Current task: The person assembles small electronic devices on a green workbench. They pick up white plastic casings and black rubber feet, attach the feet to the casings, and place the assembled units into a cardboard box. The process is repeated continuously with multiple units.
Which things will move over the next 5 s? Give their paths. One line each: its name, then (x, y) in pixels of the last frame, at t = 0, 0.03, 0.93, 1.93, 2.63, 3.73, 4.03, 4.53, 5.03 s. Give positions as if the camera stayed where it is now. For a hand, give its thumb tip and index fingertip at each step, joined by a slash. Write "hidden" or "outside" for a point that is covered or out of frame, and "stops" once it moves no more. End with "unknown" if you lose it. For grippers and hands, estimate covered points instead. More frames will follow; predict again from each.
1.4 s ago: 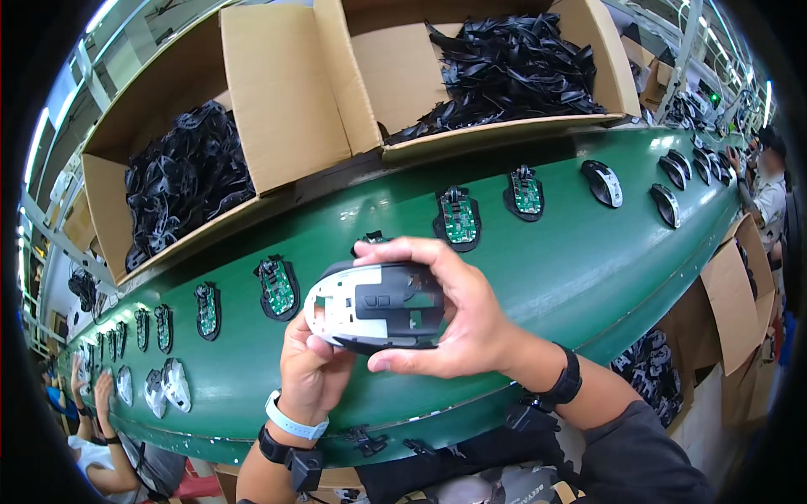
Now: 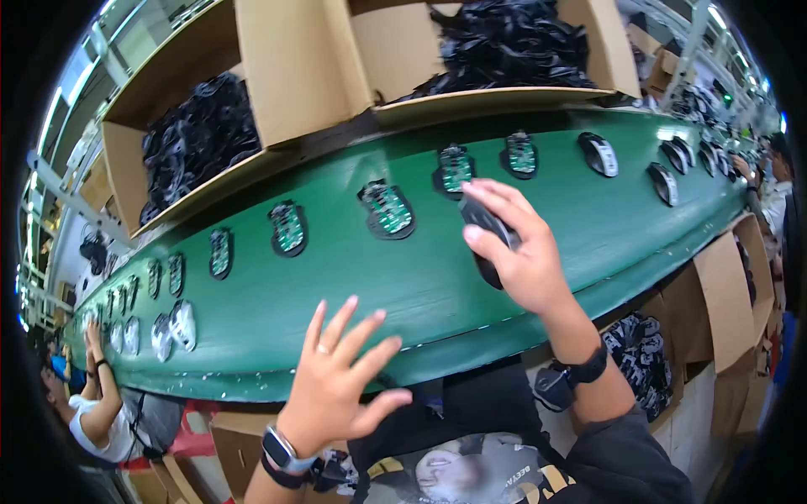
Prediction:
black and white mouse casing with side grips: (489, 239) (496, 247) (521, 134) (541, 167) hidden hidden (563, 166) stops
white mouse casing: hidden hidden hidden hidden (349, 478) (212, 444) (237, 265) (252, 244) (263, 250)
black side grip piece: hidden hidden hidden hidden hidden hidden hidden (239, 96) (221, 134)
left hand: (409, 382)/(394, 343) (412, 407)/(392, 364) (369, 389)/(338, 355) (234, 347)/(237, 345) (359, 471)/(362, 473) (222, 470)/(203, 454) (236, 259)/(222, 241) (241, 235)/(236, 221) (254, 235)/(248, 221)
right hand: (460, 234)/(455, 195) (481, 245)/(477, 205) (513, 138)/(521, 125) (542, 172)/(539, 152) (601, 118)/(612, 88) (249, 138)/(249, 132) (278, 115)/(271, 115) (240, 97)/(234, 84) (230, 139)/(221, 121)

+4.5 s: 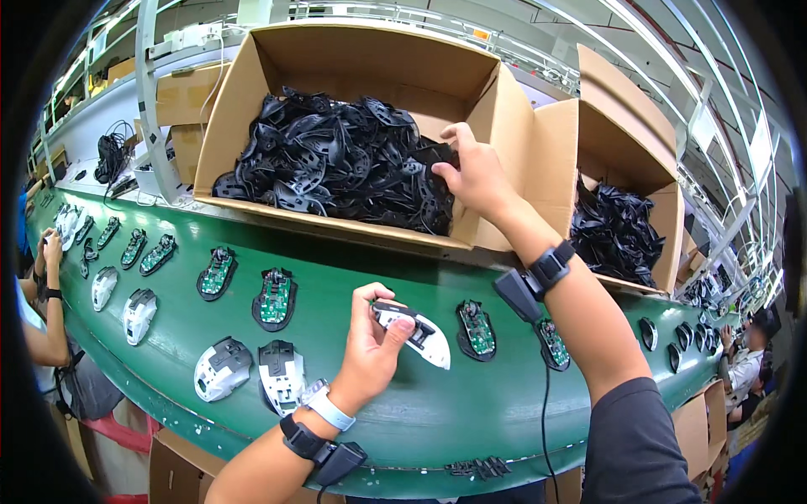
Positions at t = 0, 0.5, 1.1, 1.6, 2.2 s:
white mouse casing: (414, 334) (412, 342) (440, 338) (480, 374) (472, 373)
black side grip piece: (440, 164) (453, 205) (477, 375) (501, 385) (472, 371)
curved black plastic piece: hidden (449, 236) (508, 409) (508, 409) hidden
left hand: (410, 319)/(394, 296) (412, 322)/(404, 302) (449, 327)/(434, 281) (501, 397)/(481, 331) (474, 370)/(453, 333)
right hand: (441, 165)/(443, 148) (462, 218)/(463, 193) (497, 381)/(486, 363) (506, 373)/(502, 353) (482, 389)/(471, 345)

